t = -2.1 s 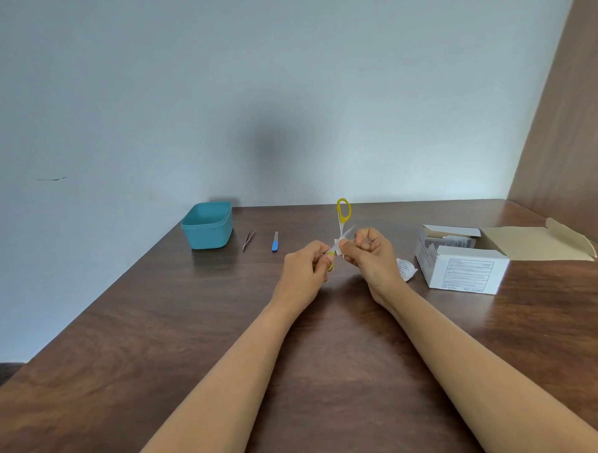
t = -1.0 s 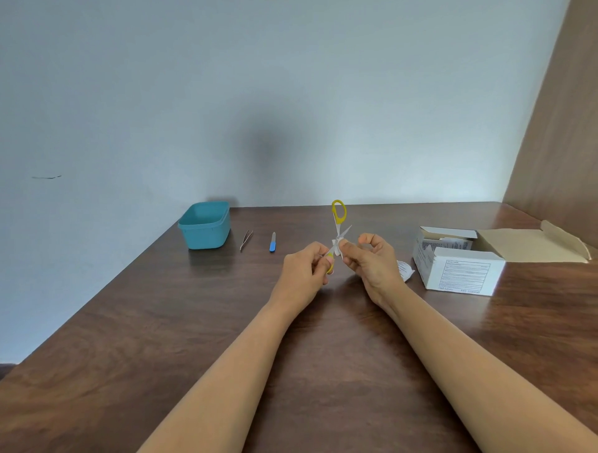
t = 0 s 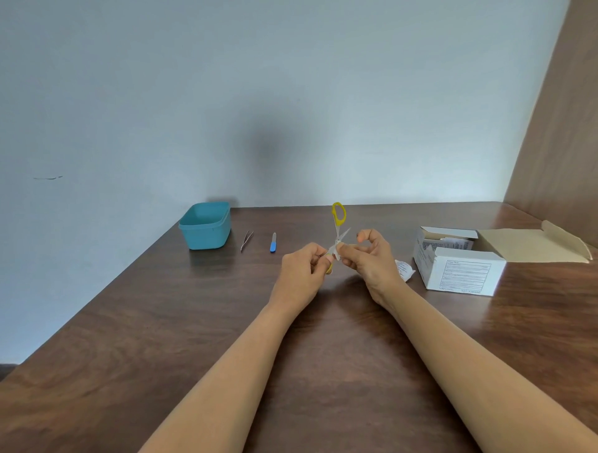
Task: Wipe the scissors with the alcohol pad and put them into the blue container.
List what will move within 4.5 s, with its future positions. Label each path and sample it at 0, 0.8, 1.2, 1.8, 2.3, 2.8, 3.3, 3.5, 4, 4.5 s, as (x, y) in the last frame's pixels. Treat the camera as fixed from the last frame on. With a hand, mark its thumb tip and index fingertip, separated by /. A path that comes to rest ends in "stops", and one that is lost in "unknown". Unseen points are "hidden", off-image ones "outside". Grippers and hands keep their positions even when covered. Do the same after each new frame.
yellow-handled scissors: (337, 238) (323, 228) (332, 240) (334, 241) (326, 240) (325, 259) (317, 257) (309, 252) (317, 257) (316, 256)
small white alcohol pad: (335, 251) (340, 245) (360, 230) (362, 230) (356, 230) (329, 244) (321, 263) (321, 270) stops
left hand: (329, 254)/(328, 262) (304, 239)/(310, 242) (306, 241)/(316, 246) (307, 242)/(318, 247) (298, 237)/(295, 237) (310, 242)/(315, 244) (300, 238)/(303, 240) (290, 236)/(292, 236) (300, 239)/(304, 240) (300, 239)/(302, 240)
right hand: (338, 249)/(359, 240) (340, 243)/(354, 241) (361, 232)/(368, 230) (362, 233)/(366, 231) (355, 230)/(378, 238) (327, 245)/(349, 246) (318, 261)/(336, 255) (319, 267)/(336, 261) stops

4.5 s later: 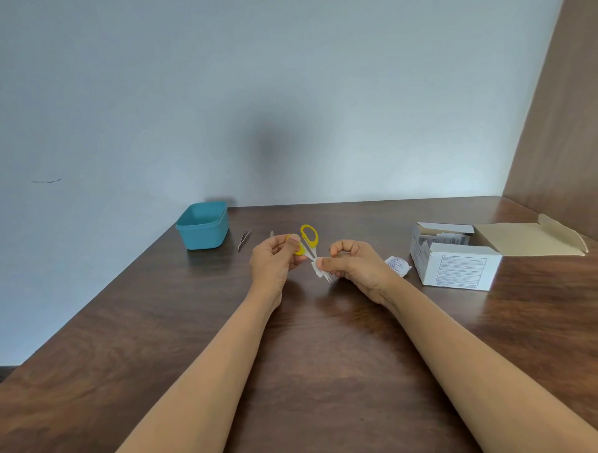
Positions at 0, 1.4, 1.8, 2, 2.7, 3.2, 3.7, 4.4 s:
yellow-handled scissors: (312, 254) (318, 258) (319, 262) (321, 260) (320, 262) (327, 260) (329, 260) (318, 247)
small white alcohol pad: (318, 267) (320, 261) (319, 262) (323, 253) (320, 263) (325, 251) (331, 246) (347, 233)
left hand: (295, 237)/(297, 239) (304, 238)/(308, 242) (304, 240)/(309, 245) (305, 241)/(309, 246) (308, 241)/(310, 248) (311, 240)/(313, 248) (315, 239)/(318, 250) (287, 229)/(291, 238)
right hand: (316, 265)/(332, 255) (319, 254)/(333, 251) (316, 258)/(332, 252) (320, 249)/(336, 251) (316, 258)/(324, 250) (325, 247)/(339, 241) (330, 242)/(352, 238) (346, 227)/(360, 236)

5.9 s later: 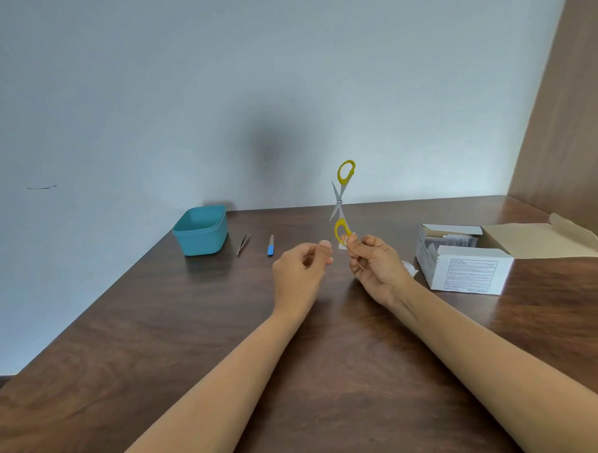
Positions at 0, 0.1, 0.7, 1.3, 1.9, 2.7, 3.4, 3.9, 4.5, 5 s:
yellow-handled scissors: (339, 202) (337, 204) (327, 220) (321, 227) (325, 231) (338, 238) (343, 241) (348, 246) (342, 237) (352, 242)
small white alcohol pad: (343, 245) (340, 245) (328, 258) (325, 259) (327, 262) (334, 252) (336, 250) (344, 248) (336, 255) (348, 244)
left hand: (325, 239)/(331, 254) (332, 244)/(336, 256) (317, 243)/(313, 267) (312, 245)/(306, 271) (316, 250)/(308, 275) (327, 256)/(320, 281) (331, 256)/(317, 279) (339, 258)/(323, 281) (328, 256)/(315, 278) (339, 257)/(326, 282)
right hand: (346, 239)/(368, 243) (343, 242)/(365, 243) (326, 259)/(349, 251) (320, 261)/(347, 257) (323, 257)/(348, 257) (334, 247)/(356, 252) (337, 247)/(361, 247) (345, 242)/(373, 246) (332, 251)/(359, 247) (351, 237)/(381, 245)

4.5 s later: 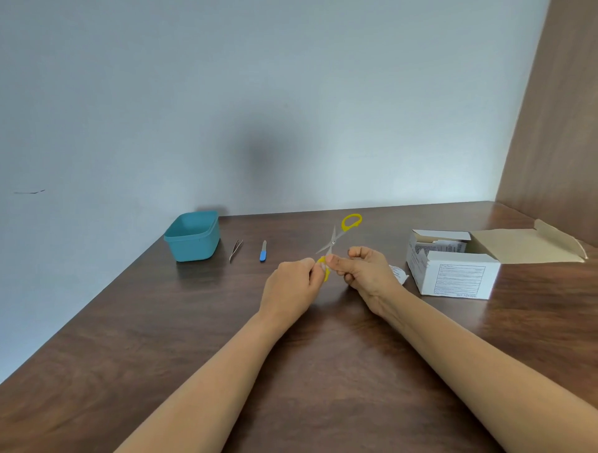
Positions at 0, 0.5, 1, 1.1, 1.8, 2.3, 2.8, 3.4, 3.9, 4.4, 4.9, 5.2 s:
yellow-handled scissors: (334, 243) (343, 248) (327, 238) (333, 243) (339, 251) (345, 252) (345, 253) (340, 251) (330, 241) (308, 240) (317, 245) (321, 253)
small white alcohol pad: (328, 261) (339, 249) (323, 267) (327, 261) (331, 253) (363, 243) (359, 242) (362, 234) (361, 231) (321, 258) (325, 261) (326, 264)
left hand: (319, 261)/(307, 283) (330, 262)/(318, 288) (313, 257)/(304, 280) (319, 261)/(307, 283) (324, 264)/(312, 284) (330, 269)/(315, 289) (331, 270)/(312, 290) (322, 265)/(305, 287) (311, 259)/(300, 284) (295, 250)/(296, 274) (301, 250)/(294, 269) (307, 254)/(297, 269)
right hand: (324, 257)/(351, 252) (343, 243)/(372, 250) (318, 261)/(339, 256) (323, 256)/(344, 253) (332, 250)/(354, 251) (366, 234)/(386, 244) (360, 236)/(386, 243) (366, 228)/(383, 241) (364, 225)/(382, 237) (320, 253)/(346, 254) (325, 253)/(350, 254) (324, 256)/(346, 255)

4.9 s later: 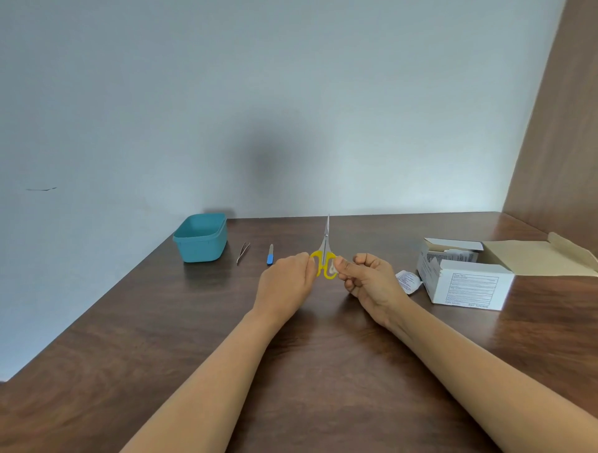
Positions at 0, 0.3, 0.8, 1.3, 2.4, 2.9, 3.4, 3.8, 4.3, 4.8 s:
yellow-handled scissors: (325, 250) (329, 258) (326, 262) (320, 254) (316, 249) (323, 251) (319, 253) (323, 256) (317, 244) (332, 260)
small white alcohol pad: (334, 266) (335, 270) (332, 270) (325, 256) (346, 249) (335, 261) (328, 255) (325, 252) (331, 259) (337, 265)
left hand: (309, 255)/(302, 274) (316, 259)/(305, 274) (315, 260)/(305, 278) (316, 264)/(323, 286) (302, 254)/(314, 272) (308, 253)/(315, 276) (309, 256)/(322, 274) (312, 256)/(324, 277) (300, 248)/(304, 272) (314, 259)/(308, 276)
right hand: (334, 258)/(358, 260) (333, 261)/(355, 261) (329, 263)/(348, 266) (325, 262)/(352, 259) (346, 254)/(373, 254) (336, 260)/(349, 259) (328, 262)/(344, 256) (328, 261)/(341, 257) (331, 263)/(347, 257) (336, 260)/(350, 261)

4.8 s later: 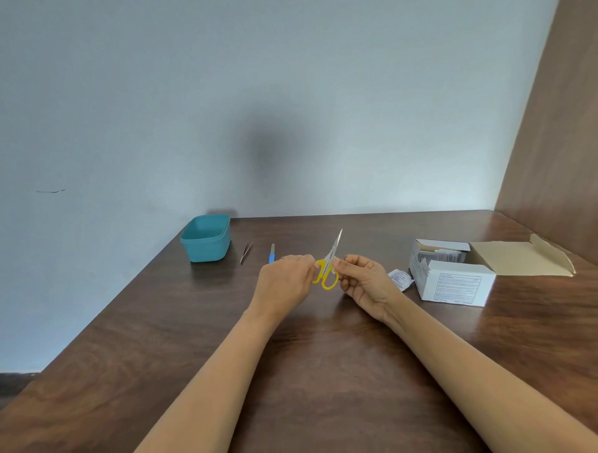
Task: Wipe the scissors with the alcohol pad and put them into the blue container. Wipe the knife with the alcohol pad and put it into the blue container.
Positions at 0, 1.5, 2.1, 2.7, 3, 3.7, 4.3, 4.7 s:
yellow-handled scissors: (329, 262) (203, 225) hidden hidden hidden hidden hidden hidden
small white alcohol pad: (334, 265) (292, 245) (288, 247) (288, 246) (298, 239) (307, 236) (321, 253) (343, 263)
small blue-handled knife: (272, 254) (272, 254) (272, 254) (272, 254) (272, 254) (284, 252) (300, 260) (324, 272)
left hand: (313, 260)/(307, 275) (179, 216)/(181, 215) (187, 228)/(192, 223) (190, 221)/(195, 223) (247, 211)/(241, 223) (275, 251)/(270, 255) (292, 272)/(293, 282) (312, 282)/(312, 288)
right hand: (332, 261)/(345, 262) (289, 241)/(304, 241) (285, 242)/(298, 244) (285, 242)/(298, 244) (298, 237)/(308, 237) (306, 242)/(310, 232) (318, 260)/(327, 253) (341, 273)/(351, 261)

